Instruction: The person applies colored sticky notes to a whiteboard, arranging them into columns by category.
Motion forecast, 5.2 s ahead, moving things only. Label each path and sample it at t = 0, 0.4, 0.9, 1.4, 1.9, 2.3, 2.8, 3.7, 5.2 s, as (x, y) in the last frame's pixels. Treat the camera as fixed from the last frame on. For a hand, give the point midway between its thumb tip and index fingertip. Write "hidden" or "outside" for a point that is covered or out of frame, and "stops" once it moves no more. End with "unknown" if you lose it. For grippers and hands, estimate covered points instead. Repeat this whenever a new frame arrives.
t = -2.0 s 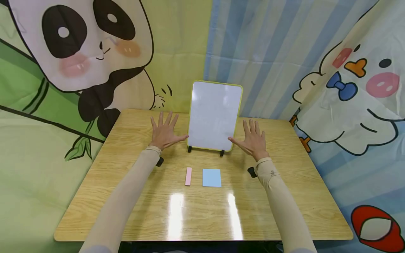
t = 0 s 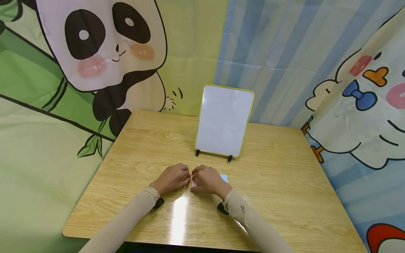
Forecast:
narrow pink sticky note: (194, 182) (193, 182) (195, 180) (194, 176) (195, 175) (196, 170) (196, 163) (204, 156) (208, 126)
left hand: (187, 180) (189, 179) (193, 191) (193, 190) (194, 189) (194, 190) (195, 188) (200, 157) (205, 137)
right hand: (192, 188) (192, 181) (192, 177) (193, 176) (194, 171) (195, 165) (195, 162) (201, 157) (207, 119)

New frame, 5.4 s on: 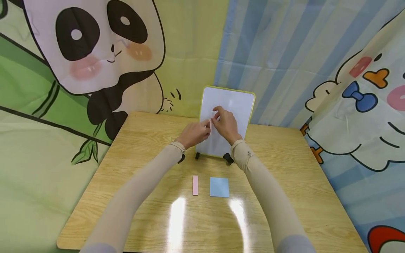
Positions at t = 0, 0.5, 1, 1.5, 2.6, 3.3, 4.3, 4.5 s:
left hand: (207, 133) (208, 127) (209, 127) (209, 127) (208, 117) (211, 117) (203, 120) (199, 136)
right hand: (210, 114) (213, 110) (213, 109) (216, 109) (217, 108) (216, 108) (218, 115) (213, 133)

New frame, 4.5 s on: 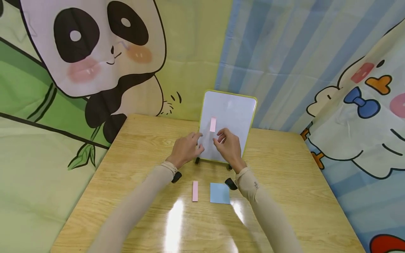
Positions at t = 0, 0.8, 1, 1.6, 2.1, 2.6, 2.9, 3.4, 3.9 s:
narrow pink sticky note: (195, 191) (195, 191) (195, 191) (196, 192) (196, 192) (196, 190) (197, 186) (195, 185) (198, 182)
left hand: (200, 140) (194, 194) (193, 196) (192, 196) (191, 195) (189, 196) (192, 203) stops
right hand: (214, 137) (191, 192) (192, 194) (192, 195) (192, 195) (193, 190) (193, 188) stops

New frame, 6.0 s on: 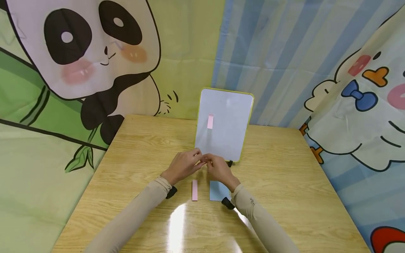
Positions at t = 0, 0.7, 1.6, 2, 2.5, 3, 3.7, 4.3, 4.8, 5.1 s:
narrow pink sticky note: (205, 162) (206, 161) (207, 142) stops
left hand: (201, 164) (202, 168) (204, 149) (204, 146) (204, 145) (205, 145) (205, 146) (205, 149) (203, 148) (201, 149)
right hand: (202, 162) (202, 159) (209, 131) (210, 129) (210, 128) (210, 127) (213, 128) (212, 128) (214, 129) (214, 134)

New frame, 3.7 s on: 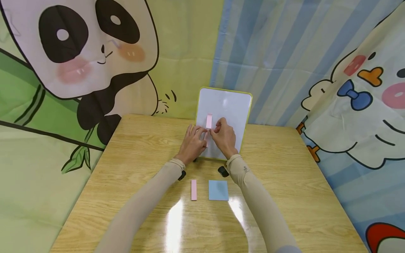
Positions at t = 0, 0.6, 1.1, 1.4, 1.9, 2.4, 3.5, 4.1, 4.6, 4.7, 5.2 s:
left hand: (204, 145) (204, 148) (202, 147) (200, 149) (205, 168) (209, 199) (212, 197) (211, 196) (217, 192) (218, 198) (218, 204)
right hand: (212, 127) (211, 128) (213, 129) (213, 134) (216, 166) (215, 198) (214, 196) (215, 193) stops

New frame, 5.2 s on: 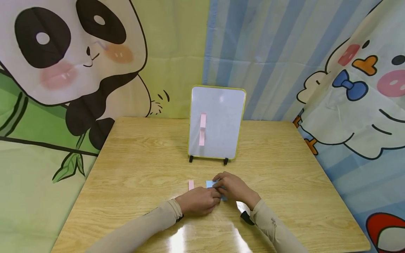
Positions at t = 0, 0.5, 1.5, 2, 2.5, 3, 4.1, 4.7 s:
square blue sticky note: (216, 186) (216, 185) (215, 182) (215, 180) (215, 175) (216, 165) (221, 121) (222, 119)
right hand: (214, 191) (214, 189) (213, 182) (213, 179) (214, 176) (215, 168) (223, 121) (223, 118)

